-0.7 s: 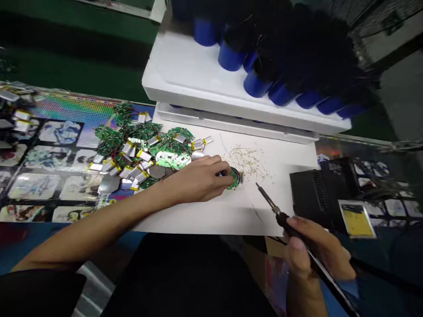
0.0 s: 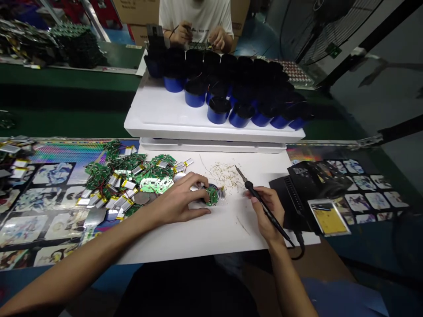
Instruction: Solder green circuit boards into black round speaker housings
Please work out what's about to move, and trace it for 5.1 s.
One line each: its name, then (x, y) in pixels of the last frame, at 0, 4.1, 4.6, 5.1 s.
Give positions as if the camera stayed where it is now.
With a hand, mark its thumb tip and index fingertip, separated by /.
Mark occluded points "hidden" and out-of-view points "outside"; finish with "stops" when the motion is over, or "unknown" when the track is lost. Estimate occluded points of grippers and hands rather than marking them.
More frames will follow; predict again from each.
round black and blue speaker housing: (211, 194) (77, 121) stops
round green circuit board with battery: (211, 195) (71, 115) stops
round black and blue speaker housing: (174, 77) (207, 208) (205, 208) (210, 200)
round green circuit board with battery: hidden (212, 194) (222, 200) (232, 205)
left hand: (209, 209)/(207, 203) (223, 204)/(219, 187) (209, 190)/(208, 167) (212, 219)/(219, 183)

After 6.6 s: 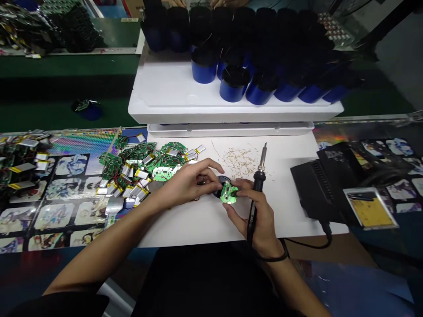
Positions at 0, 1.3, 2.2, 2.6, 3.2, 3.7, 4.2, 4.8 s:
black soldering iron: (256, 189) (253, 181) (285, 198) (279, 212) (272, 211) (271, 210) (281, 207) (277, 181)
left hand: (223, 186)/(224, 177) (224, 188)/(223, 189) (216, 192)/(219, 196) stops
right hand: (228, 202)/(235, 193) (229, 192)/(234, 186) (283, 199)/(285, 191) (273, 207)/(272, 203) (262, 207)/(261, 204) (261, 207)/(260, 204) (276, 204)/(276, 201) (275, 179)/(273, 173)

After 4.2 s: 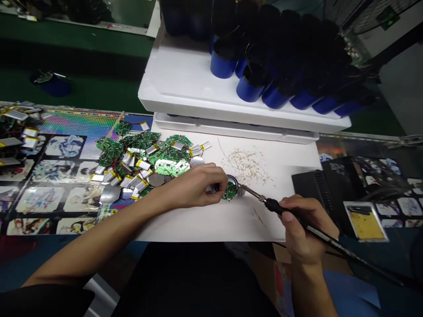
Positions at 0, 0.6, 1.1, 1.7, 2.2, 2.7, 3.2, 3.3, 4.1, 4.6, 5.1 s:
black soldering iron: (286, 212) (281, 186) (275, 181) (276, 195) (262, 189) (259, 183) (257, 186) (257, 187) (296, 207) (282, 237) (276, 232)
round green circuit board with battery: (229, 191) (229, 191) (230, 191) (230, 191) (233, 187) (234, 184) stops
left hand: (218, 191)/(222, 196) (217, 191)/(221, 195) (217, 191)/(223, 196) (220, 191)/(222, 196) (229, 191)/(227, 193) (230, 193)/(229, 191) (231, 192)/(229, 191) stops
right hand: (281, 209)/(281, 206) (279, 184)/(278, 178) (273, 180)/(273, 173) (255, 200)/(258, 192) (236, 198)/(242, 187) (235, 194)/(235, 189) (237, 194)/(235, 190) (237, 194)/(235, 190) (293, 212)/(295, 201) (276, 233)/(276, 225) (270, 230)/(270, 222)

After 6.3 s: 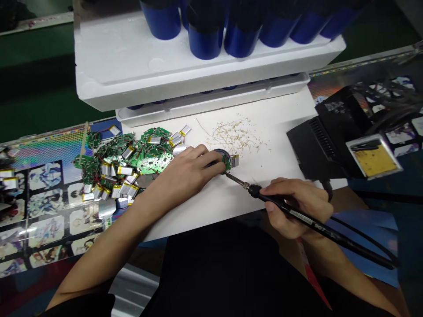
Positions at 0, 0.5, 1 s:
black soldering iron: (271, 198) (283, 175) (294, 156)

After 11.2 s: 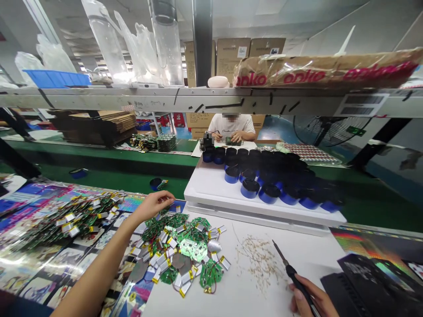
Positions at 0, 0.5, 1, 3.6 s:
round black and blue speaker housing: (232, 173) (232, 173) (229, 176) (237, 298)
left hand: (176, 199)/(174, 202) (229, 180)/(228, 171) (233, 183)/(221, 179) (183, 207)/(183, 206)

